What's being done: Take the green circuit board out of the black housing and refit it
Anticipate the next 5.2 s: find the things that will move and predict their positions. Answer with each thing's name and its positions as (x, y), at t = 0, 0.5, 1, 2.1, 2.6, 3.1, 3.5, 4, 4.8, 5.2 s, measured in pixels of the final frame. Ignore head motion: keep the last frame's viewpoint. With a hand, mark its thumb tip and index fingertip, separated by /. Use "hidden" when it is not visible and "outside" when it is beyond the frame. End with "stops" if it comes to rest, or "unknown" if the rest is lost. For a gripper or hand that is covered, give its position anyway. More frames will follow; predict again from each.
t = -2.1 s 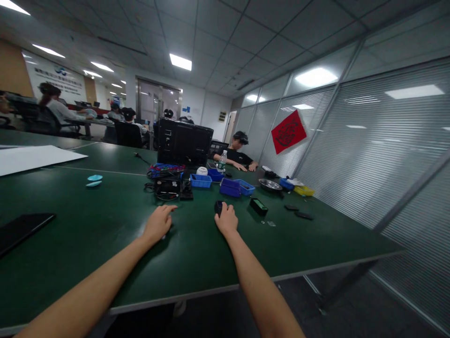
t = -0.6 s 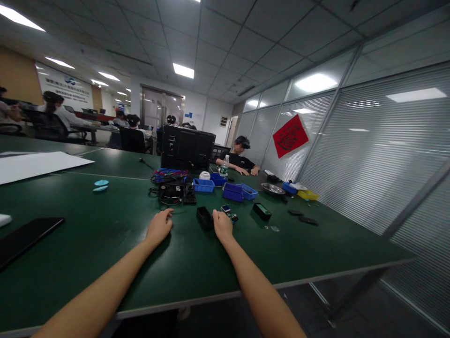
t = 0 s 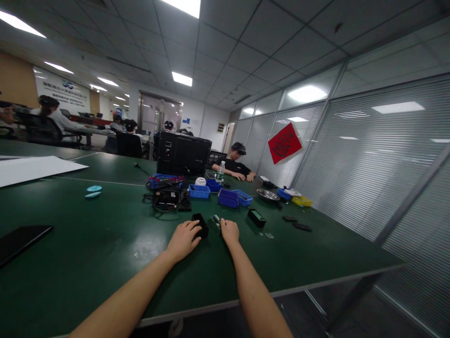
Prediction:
black plastic housing: (200, 225) (199, 225) (201, 226) (198, 231) (197, 232) (198, 231) (199, 229) (222, 219) (215, 219) (215, 218)
green circuit board: (217, 222) (217, 222) (214, 221) (211, 212) (200, 220) (198, 226) (199, 226) (224, 215) (214, 218) (210, 218)
left hand: (200, 239)/(204, 230) (195, 236)/(200, 231) (195, 239)/(202, 237) (192, 238)/(189, 215) (192, 238)/(189, 215) (191, 237)/(189, 214) (186, 231)/(185, 215) stops
right hand: (224, 218)/(222, 226) (223, 218)/(223, 220) (214, 225)/(216, 220) (218, 217)/(216, 210) (208, 227)/(206, 218) (206, 231)/(204, 220) (201, 235)/(203, 223) (223, 218)/(227, 220) (214, 228)/(219, 217) (213, 224)/(220, 215)

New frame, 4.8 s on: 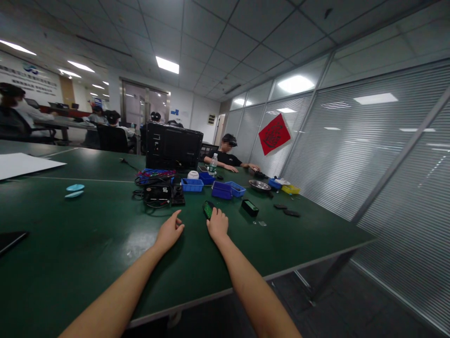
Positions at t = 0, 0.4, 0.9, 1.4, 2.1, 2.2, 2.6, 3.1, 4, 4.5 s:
black plastic housing: (210, 211) (209, 211) (204, 212) (202, 216) (181, 219) (180, 219) (165, 218) (110, 215) (94, 215) (140, 216)
left hand: (182, 226)/(181, 211) (182, 226)/(181, 211) (182, 226)/(182, 211) (182, 226)/(181, 211) (184, 226)/(178, 210) (183, 226)/(177, 211) (167, 224)/(163, 212) (115, 221)/(107, 211) (99, 217)/(85, 213) (141, 222)/(135, 215)
right hand: (208, 220)/(213, 209) (208, 217)/(214, 207) (205, 219)/(205, 208) (206, 213)/(208, 207) (200, 212)/(198, 214) (203, 211)/(200, 213) (212, 211)/(210, 210) (206, 215)/(203, 215) (207, 209)/(205, 212) (206, 210)/(204, 213)

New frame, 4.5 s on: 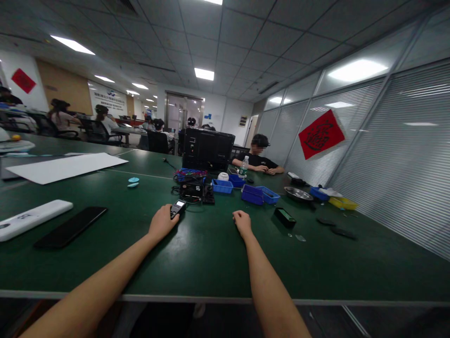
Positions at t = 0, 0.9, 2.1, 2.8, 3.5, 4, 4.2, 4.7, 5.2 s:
black plastic housing: (177, 209) (219, 212) (247, 213) (248, 215) (250, 218) (250, 218) (250, 218) (245, 214) (241, 204)
green circuit board: hidden hidden (236, 215) (236, 214) (228, 214) (227, 216) (227, 215) (229, 220) (229, 220)
left hand: (178, 215)/(173, 208) (213, 230)/(215, 214) (208, 221)/(209, 213) (209, 221)/(209, 213) (209, 221)/(210, 213) (209, 221)/(210, 214) (209, 221)/(210, 215) (209, 221)/(210, 216) (209, 220)/(208, 210)
right hand: (235, 213)/(232, 216) (216, 217)/(225, 208) (253, 211)/(252, 216) (238, 213)/(244, 218) (227, 219)/(234, 213) (225, 219)/(233, 216) (229, 221)/(235, 213) (242, 215)/(249, 210) (246, 207)/(242, 208)

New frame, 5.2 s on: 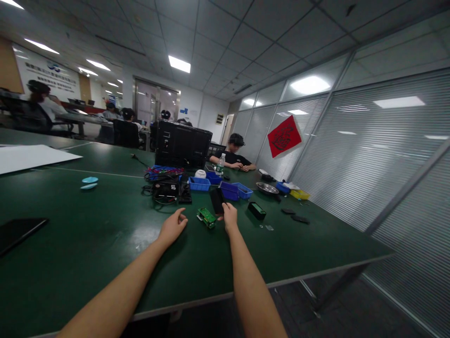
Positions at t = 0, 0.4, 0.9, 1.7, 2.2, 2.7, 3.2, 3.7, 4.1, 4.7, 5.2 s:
black plastic housing: (218, 201) (195, 218) (194, 228) (198, 226) (196, 224) (196, 223) (195, 221) (223, 211) (226, 212) (218, 211) (218, 211)
green circuit board: (207, 218) (206, 216) (205, 214) (212, 206) (197, 213) (198, 216) (196, 218) (223, 208) (227, 209) (217, 210) (214, 210)
left hand: (186, 220)/(185, 209) (183, 224)/(186, 204) (185, 229)/(192, 210) (191, 232)/(192, 218) (190, 228)/(189, 217) (190, 229)/(189, 215) (186, 225)/(185, 209) stops
right hand: (223, 203)/(220, 205) (203, 214)/(203, 217) (204, 219)/(209, 210) (212, 211)/(217, 205) (201, 218)/(201, 209) (201, 220)/(201, 210) (198, 227)/(197, 212) (222, 215)/(229, 211) (226, 211)/(232, 212) (218, 218)/(223, 208) (220, 215)/(223, 206)

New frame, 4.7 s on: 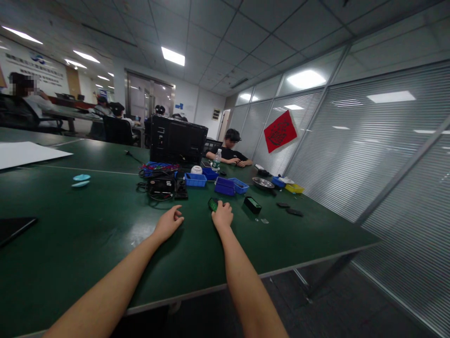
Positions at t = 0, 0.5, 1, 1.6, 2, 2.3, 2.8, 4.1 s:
black plastic housing: (214, 206) (214, 205) (204, 205) (204, 209) (183, 211) (180, 209) (164, 207) (96, 201)
left hand: (182, 218)/(182, 207) (182, 218)/(182, 207) (182, 218)/(182, 207) (183, 217)/(182, 207) (188, 218)/(183, 202) (185, 220)/(187, 210) (167, 218)/(170, 207) (105, 204)/(85, 198)
right hand: (214, 212)/(219, 203) (216, 210)/(220, 200) (195, 212)/(199, 206) (209, 205)/(208, 202) (191, 211)/(190, 212) (194, 210)/(194, 211) (205, 206)/(204, 205) (208, 202)/(207, 202)

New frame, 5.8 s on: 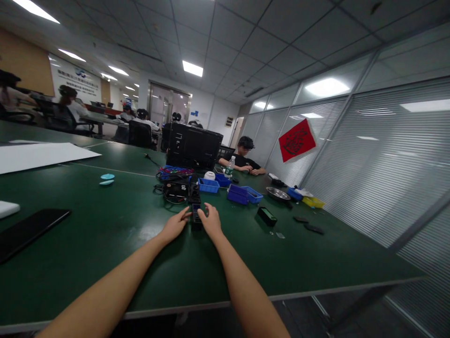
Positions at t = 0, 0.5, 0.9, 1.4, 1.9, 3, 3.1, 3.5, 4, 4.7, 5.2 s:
black plastic housing: (196, 215) (214, 211) (218, 212) (221, 212) (229, 210) (202, 220) (201, 221) (201, 218) (196, 228) stops
green circuit board: hidden hidden hidden hidden hidden (230, 214) (230, 214) (230, 214) (230, 214) (220, 212) (217, 212)
left hand: (185, 221)/(189, 206) (185, 222)/(188, 210) (186, 222)/(189, 211) (186, 222)/(189, 211) (186, 222)/(189, 211) (187, 222)/(190, 211) (187, 223)/(189, 212) (187, 222)/(189, 211) (191, 232)/(194, 210) (192, 232)/(195, 215) (192, 232)/(195, 215)
right hand: (200, 211)/(204, 204) (213, 214)/(217, 206) (218, 211)/(221, 207) (221, 216)/(224, 207) (229, 212)/(233, 205) (208, 213)/(207, 210) (210, 213)/(210, 209) (203, 222)/(203, 212) (200, 217)/(198, 220) (220, 217)/(224, 212) (218, 216)/(222, 212)

